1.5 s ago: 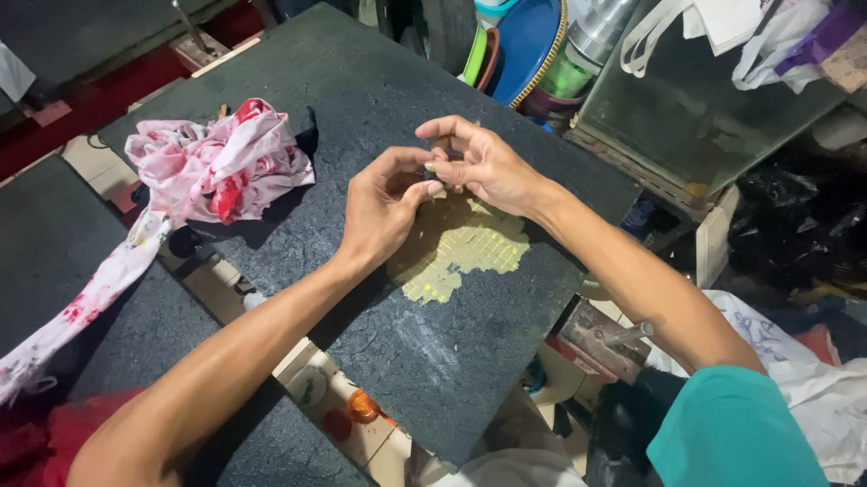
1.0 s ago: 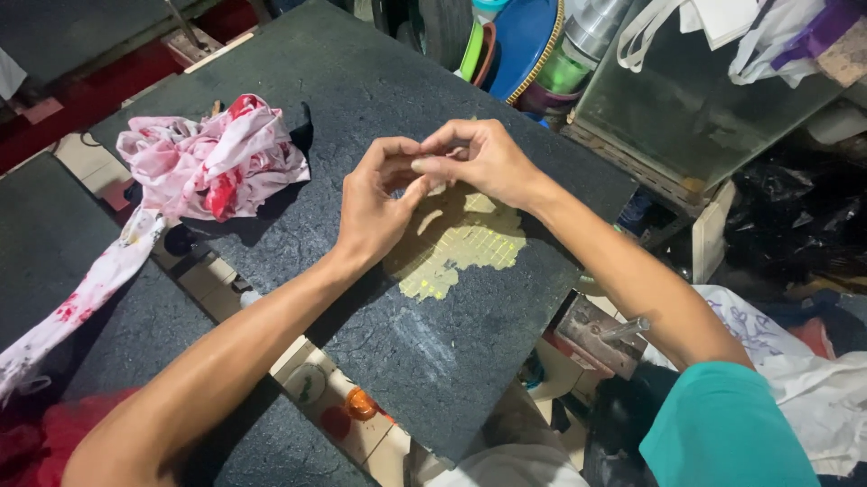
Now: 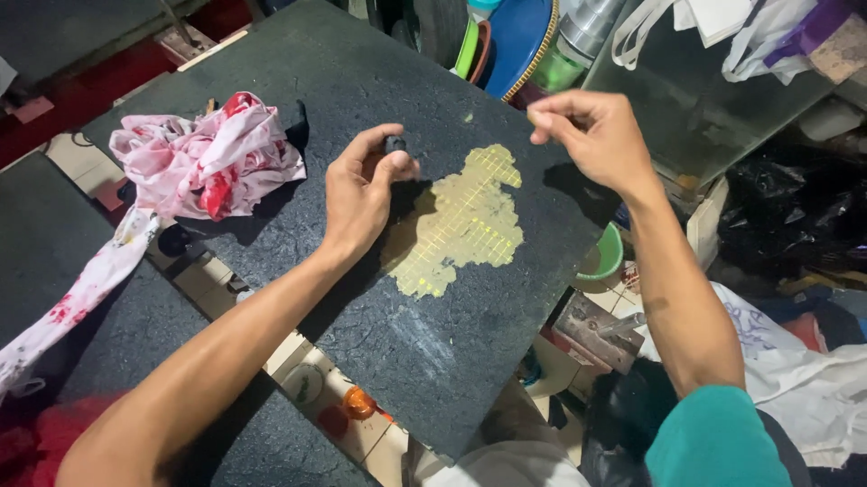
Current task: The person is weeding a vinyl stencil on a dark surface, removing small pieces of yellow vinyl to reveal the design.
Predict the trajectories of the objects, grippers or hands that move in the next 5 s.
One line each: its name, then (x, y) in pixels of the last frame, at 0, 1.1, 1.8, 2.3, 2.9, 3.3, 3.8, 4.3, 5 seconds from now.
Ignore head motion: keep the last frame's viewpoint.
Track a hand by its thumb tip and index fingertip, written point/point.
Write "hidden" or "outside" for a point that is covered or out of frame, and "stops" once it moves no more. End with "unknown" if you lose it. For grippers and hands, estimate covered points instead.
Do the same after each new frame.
small dark ball of peeled residue: (394, 145) (354, 127) (349, 124) (348, 122) (345, 123) (350, 124) stops
left hand: (400, 152)/(404, 130) (356, 130)/(350, 105) (348, 124)/(343, 101) (351, 125)/(350, 110) (346, 123)/(350, 111) (349, 124)/(353, 111) stops
right hand: (536, 117)/(530, 116) (490, 176)/(475, 167) (403, 221)/(399, 211) (391, 207)/(404, 213) (399, 223)/(396, 216) (393, 202)/(403, 208) (404, 214)/(397, 208) (392, 197)/(409, 202) (397, 199)/(408, 205)

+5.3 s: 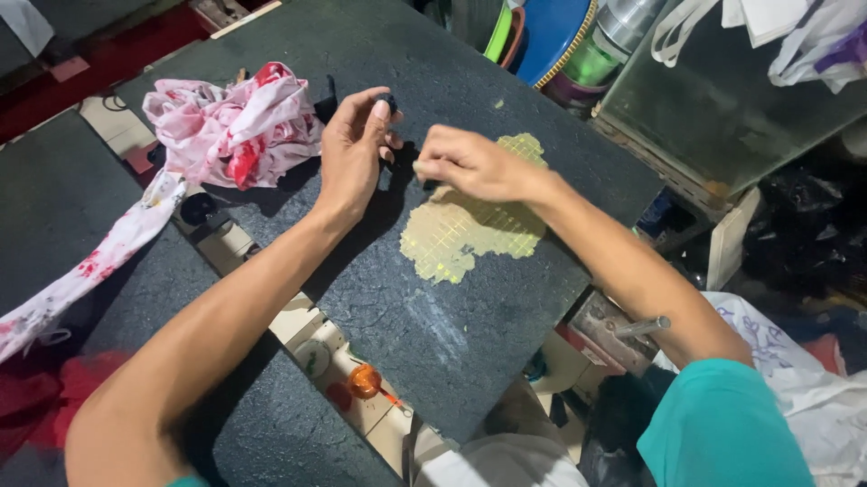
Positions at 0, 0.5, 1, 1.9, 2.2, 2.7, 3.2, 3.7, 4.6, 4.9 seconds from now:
small dark ball of peeled residue: (386, 104) (387, 105) (419, 129) (443, 184) (433, 198) (427, 197) (430, 197) (425, 192) stops
left hand: (385, 104)/(390, 92) (387, 104)/(392, 93) (426, 135)/(420, 129) (426, 201)/(416, 197) (421, 184)/(413, 194) (413, 177)/(414, 195) (374, 130)/(376, 134) (383, 135)/(380, 139) (401, 139)/(413, 145) (403, 141)/(413, 148)
right hand: (422, 166)/(428, 181) (426, 179)/(427, 187) (433, 182)/(425, 192) (448, 198)/(439, 179) (433, 213)/(429, 190) (426, 215)/(427, 194) (425, 212)/(420, 197) (417, 205)/(421, 189) (416, 202)/(418, 183) (412, 205)/(417, 183)

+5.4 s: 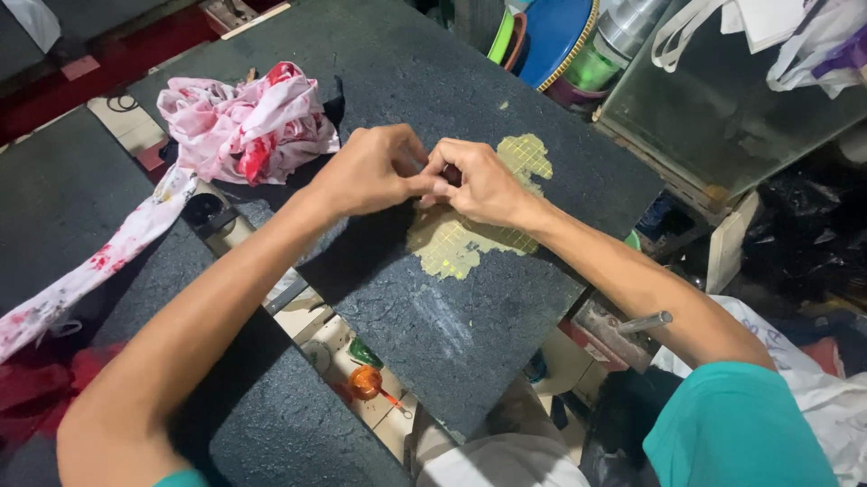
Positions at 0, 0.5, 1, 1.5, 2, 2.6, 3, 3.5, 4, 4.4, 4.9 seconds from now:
small dark ball of peeled residue: (448, 176) (448, 175) (447, 176) (430, 189) (430, 180) (430, 171) (430, 164) (432, 160) (436, 158) (467, 124) (457, 161)
left hand: (438, 186)/(426, 164) (433, 186)/(419, 166) (432, 185)/(407, 162) (402, 107)/(383, 127) (406, 141)/(406, 141) (417, 194)/(418, 171) (432, 200)/(419, 175) (426, 194)/(417, 176) (427, 179)/(426, 176) (434, 182)/(437, 171) (432, 177)/(430, 176)
right hand: (425, 192)/(430, 180) (431, 200)/(427, 179) (430, 199)/(424, 185) (425, 200)/(417, 181) (424, 195)/(421, 178) (428, 183)/(425, 162) (426, 179)/(424, 157) (430, 171)/(428, 150) (431, 162)/(428, 153) (441, 142)/(444, 109) (446, 172)/(438, 155)

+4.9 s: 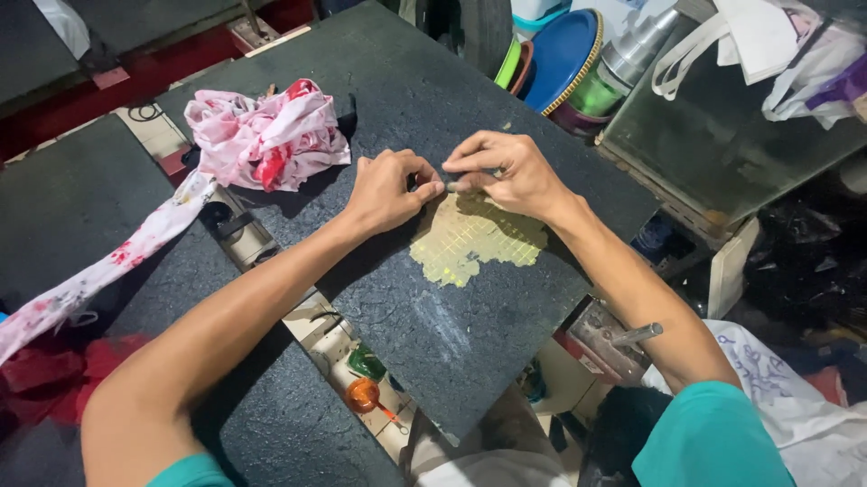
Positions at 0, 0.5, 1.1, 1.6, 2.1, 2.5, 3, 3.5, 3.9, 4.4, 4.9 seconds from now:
small dark ball of peeled residue: (462, 173) (443, 195) (441, 192) (443, 182) (443, 181) (441, 183) (439, 182) (452, 176) (455, 175) (455, 166) (454, 175)
left hand: (437, 189)/(436, 187) (437, 184)/(434, 187) (415, 152)/(425, 158) (419, 154)/(431, 159) (415, 155)/(430, 158) (415, 155)/(429, 157) (434, 163)/(443, 156) (443, 179)/(435, 157) (444, 177)/(434, 159) (446, 180)/(433, 165) (449, 182)/(428, 164)
right hand: (451, 184)/(444, 168) (438, 206)/(442, 185) (436, 205)/(441, 188) (438, 190)/(440, 183) (435, 191)/(439, 177) (435, 193)/(440, 178) (436, 189)/(441, 171) (444, 187)/(443, 173) (441, 184)/(441, 174) (449, 198)/(447, 147) (448, 185)/(439, 176)

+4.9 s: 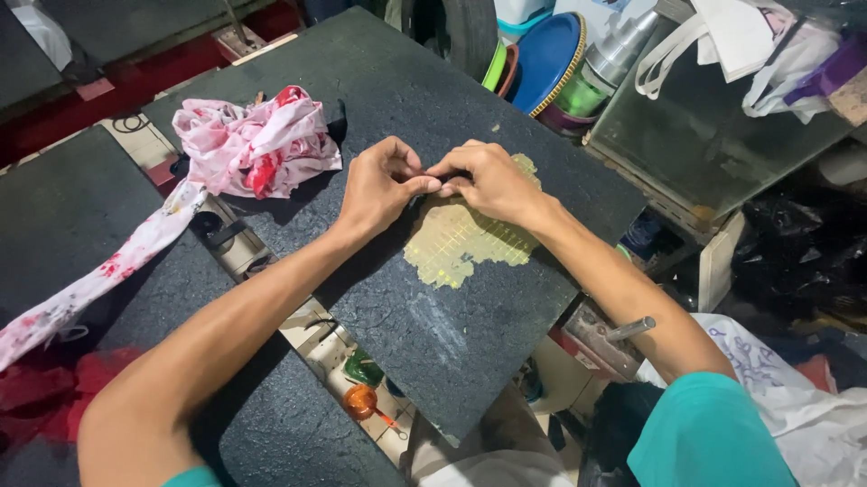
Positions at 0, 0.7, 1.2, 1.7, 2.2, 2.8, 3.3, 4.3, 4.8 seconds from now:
small dark ball of peeled residue: (446, 179) (443, 179) (441, 179) (441, 181) (438, 178) (433, 175) (430, 164) (435, 180) (453, 137)
left hand: (441, 186)/(419, 168) (438, 192)/(432, 177) (439, 189)/(432, 175) (438, 191)/(432, 179) (434, 191)/(431, 177) (429, 184)/(428, 174) (426, 170)/(429, 133) (417, 164)/(426, 152) (441, 186)/(437, 179)
right hand: (440, 189)/(431, 180) (441, 176)/(443, 188) (447, 168)/(445, 184) (456, 161)/(436, 153) (446, 181)/(441, 169) (436, 181)/(433, 162) (446, 162)/(445, 131) (439, 192)/(437, 177) (446, 141)/(443, 126)

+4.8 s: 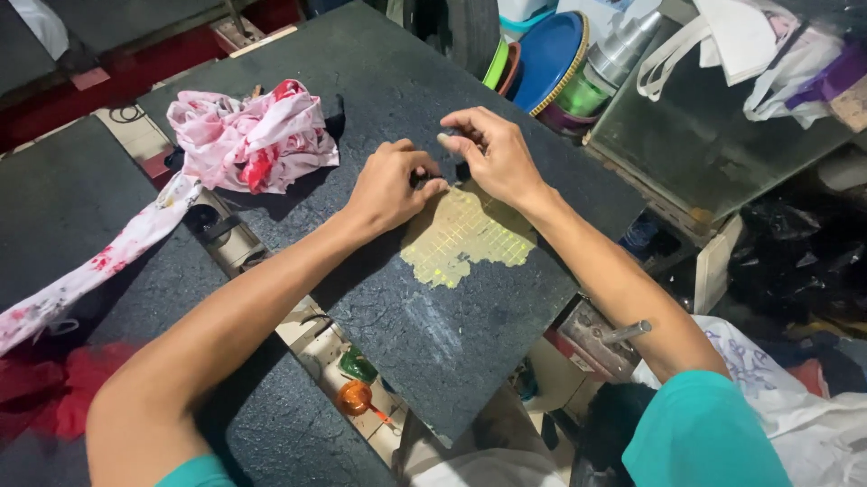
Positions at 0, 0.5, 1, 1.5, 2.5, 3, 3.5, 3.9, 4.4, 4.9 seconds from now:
small dark ball of peeled residue: (451, 134) (462, 141) (464, 159) (466, 150) (483, 130) (487, 127) (478, 146) (453, 182) (451, 174) (444, 176)
left hand: (438, 183)/(435, 176) (437, 173)/(430, 176) (441, 173)/(434, 176) (436, 196)/(417, 186) (453, 173)/(441, 166) (453, 176)/(445, 175) (453, 166)/(440, 168) (445, 160)/(437, 166) (443, 138)/(439, 149) (430, 139)/(423, 147)
right hand: (444, 138)/(442, 123) (453, 144)/(454, 135) (459, 171)/(458, 147) (463, 157)/(454, 139) (472, 129)/(476, 137) (476, 128)/(475, 107) (475, 156)/(474, 136) (450, 198)/(452, 173) (448, 187)/(451, 167) (441, 189)/(441, 170)

